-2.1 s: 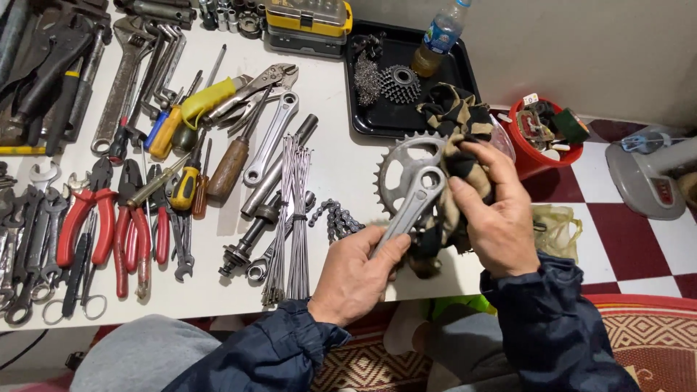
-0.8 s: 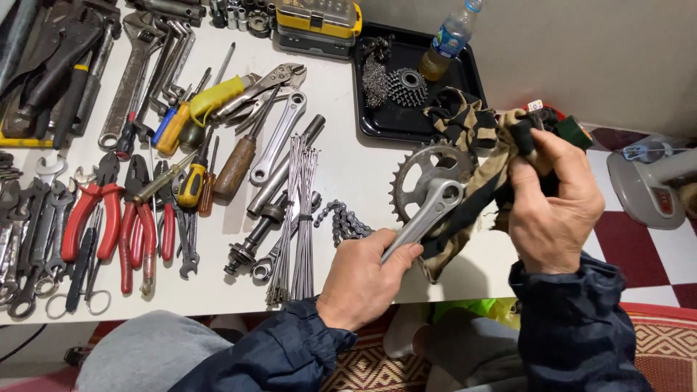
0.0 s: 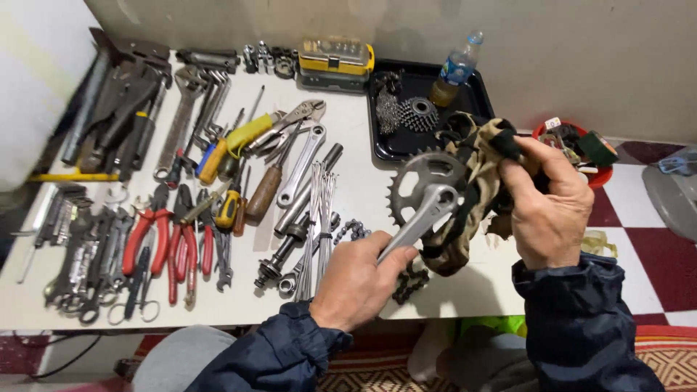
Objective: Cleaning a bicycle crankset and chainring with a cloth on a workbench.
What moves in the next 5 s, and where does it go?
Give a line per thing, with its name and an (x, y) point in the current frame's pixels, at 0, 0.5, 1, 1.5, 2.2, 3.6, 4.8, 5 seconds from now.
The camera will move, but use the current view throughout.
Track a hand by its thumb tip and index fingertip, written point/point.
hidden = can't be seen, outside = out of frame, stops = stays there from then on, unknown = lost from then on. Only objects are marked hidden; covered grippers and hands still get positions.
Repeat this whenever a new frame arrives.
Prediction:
silver crank arm with chainring: (428, 205) (403, 184) (388, 176) (398, 218) (394, 206) (383, 179) (345, 152) (345, 149)
black and tan striped cloth: (475, 191) (414, 248) (393, 258) (428, 202) (437, 191) (419, 196) (415, 227) (415, 227)
left hand: (413, 250)/(396, 269) (389, 223)/(380, 250) (380, 221)/(354, 249) (395, 250)/(367, 256) (386, 241)/(362, 246) (381, 220)/(383, 216) (342, 195)/(352, 206) (342, 194)/(348, 211)
right hand: (507, 158)/(512, 138) (430, 229)/(423, 215) (408, 238)/(401, 215) (422, 188)/(404, 182) (442, 174)/(446, 164) (409, 193)/(421, 209) (381, 121)/(409, 115) (382, 123)/(403, 107)

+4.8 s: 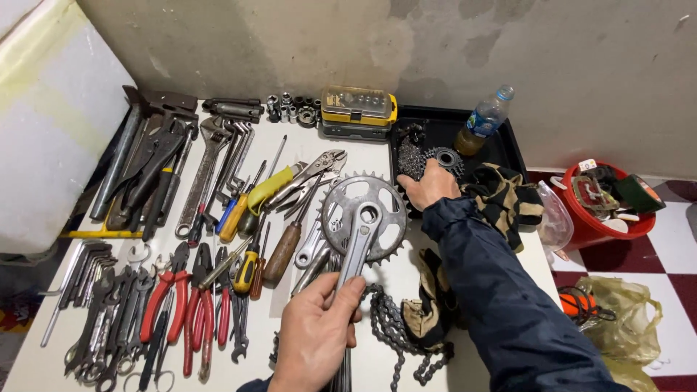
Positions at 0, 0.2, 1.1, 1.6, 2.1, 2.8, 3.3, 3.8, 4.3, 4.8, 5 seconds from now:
silver crank arm with chainring: (363, 231) (363, 227) (383, 235) (368, 236) (359, 243) (303, 208) (300, 216) (311, 220) (322, 219) (326, 225) (329, 226)
black and tan striped cloth: (429, 299) (429, 299) (429, 299) (429, 299) (429, 299) (422, 322) (443, 306) (484, 268) (473, 312) stops
black and tan striped cloth: (503, 199) (503, 199) (503, 199) (503, 199) (503, 199) (503, 199) (503, 199) (503, 199) (503, 199) (508, 195) (580, 179)
steel wool scrubber: (411, 160) (410, 159) (511, 312) (524, 326) stops
left hand: (358, 281)/(368, 289) (358, 278)/(364, 294) (377, 284)/(381, 293) (365, 288)/(371, 293) (351, 292)/(356, 295) (309, 263)/(322, 272) (304, 266)/(309, 294) (312, 275)/(319, 296) (320, 276)/(329, 287) (324, 279)/(329, 285) (327, 283)/(334, 296)
right hand: (401, 176)/(430, 167) (402, 174)/(424, 157) (526, 339)/(526, 298) (497, 158)/(520, 145) (476, 122)/(528, 110) (387, 300)/(380, 286) (439, 304)/(436, 290) (496, 266)/(491, 248) (505, 276)/(514, 245) (536, 220)/(539, 207) (615, 191)/(623, 174)

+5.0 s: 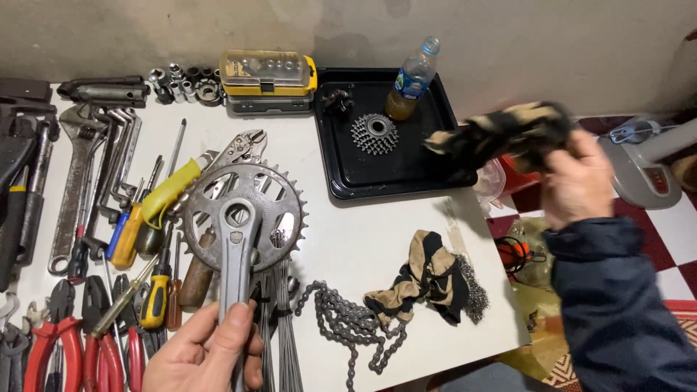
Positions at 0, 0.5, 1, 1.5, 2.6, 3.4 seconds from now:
silver crank arm with chainring: (240, 234) (251, 231) (152, 237) (50, 268) (59, 272) (53, 289)
black and tan striped cloth: (506, 136) (468, 222) (435, 235) stops
bundle of wheel spokes: (279, 318) (279, 318) (279, 318) (279, 318) (292, 309) (314, 206)
left hand: (246, 303)/(259, 314) (257, 298)/(267, 311) (176, 303)/(199, 332) (93, 331)/(119, 370) (93, 344)/(138, 343) (86, 359)/(116, 391)
right hand: (539, 145)/(545, 127) (508, 227)/(505, 196) (401, 298)/(394, 262) (279, 351)/(277, 297) (283, 325)/(301, 298) (306, 216)/(321, 192)

